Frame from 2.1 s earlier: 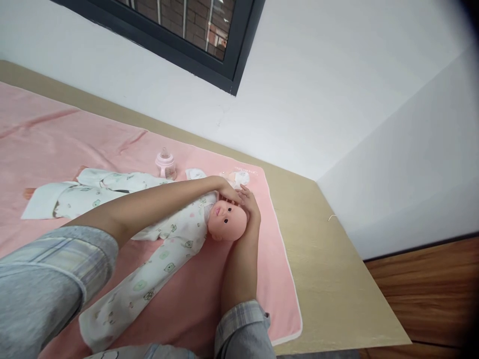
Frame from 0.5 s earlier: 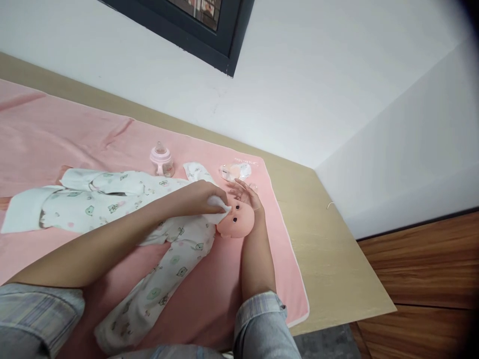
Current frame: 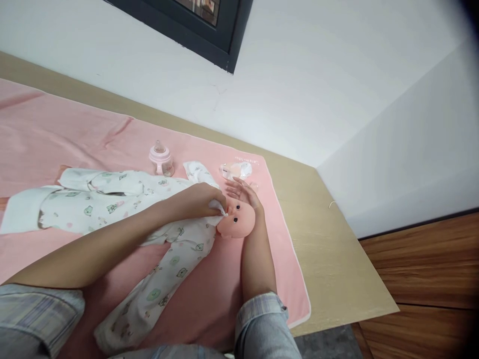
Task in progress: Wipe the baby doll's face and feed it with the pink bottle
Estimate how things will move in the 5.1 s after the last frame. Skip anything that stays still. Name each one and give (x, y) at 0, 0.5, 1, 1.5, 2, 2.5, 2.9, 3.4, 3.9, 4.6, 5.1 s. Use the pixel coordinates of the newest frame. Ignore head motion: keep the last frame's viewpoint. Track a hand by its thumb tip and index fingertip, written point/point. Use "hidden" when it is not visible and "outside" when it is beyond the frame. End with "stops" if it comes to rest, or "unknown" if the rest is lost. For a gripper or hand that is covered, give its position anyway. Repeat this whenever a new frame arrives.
left hand: (219, 212)/(223, 214) (214, 206)/(221, 209) (219, 203)/(222, 204) (222, 200)/(225, 203) (226, 207)/(229, 208) (226, 207)/(230, 207) (226, 206)/(229, 205) (220, 211)/(223, 213) (218, 207)/(221, 208) (223, 200)/(225, 201) (226, 209)/(228, 209)

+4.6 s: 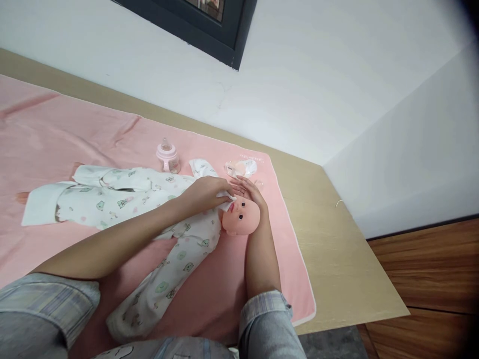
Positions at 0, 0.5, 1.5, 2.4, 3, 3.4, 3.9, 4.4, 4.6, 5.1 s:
white tissue: (225, 200) (227, 208) (210, 180) (204, 179) (224, 174) (256, 182) (242, 164) (233, 168) stops
left hand: (228, 197)/(230, 198) (231, 206)/(233, 206) (213, 180)/(219, 167) (200, 174)/(214, 162) (196, 164)/(206, 151) (184, 149)/(189, 140) (181, 146)/(184, 143) (158, 141)/(159, 133) (157, 153)/(160, 136) unknown
right hand: (242, 182)/(238, 177) (242, 182)/(238, 177) (249, 175)/(243, 174) (208, 188)/(199, 187) (236, 177)/(228, 176) (264, 181)/(257, 176) (242, 178)/(244, 164) (267, 173)/(263, 168) (268, 180)/(271, 173) (256, 189)/(267, 178)

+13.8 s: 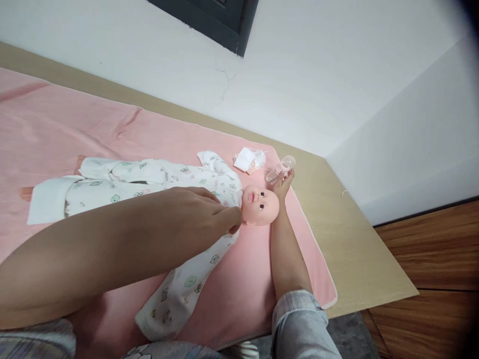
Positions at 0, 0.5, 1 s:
right hand: (283, 171)/(291, 166) (282, 167)/(295, 162) (279, 164)/(297, 157)

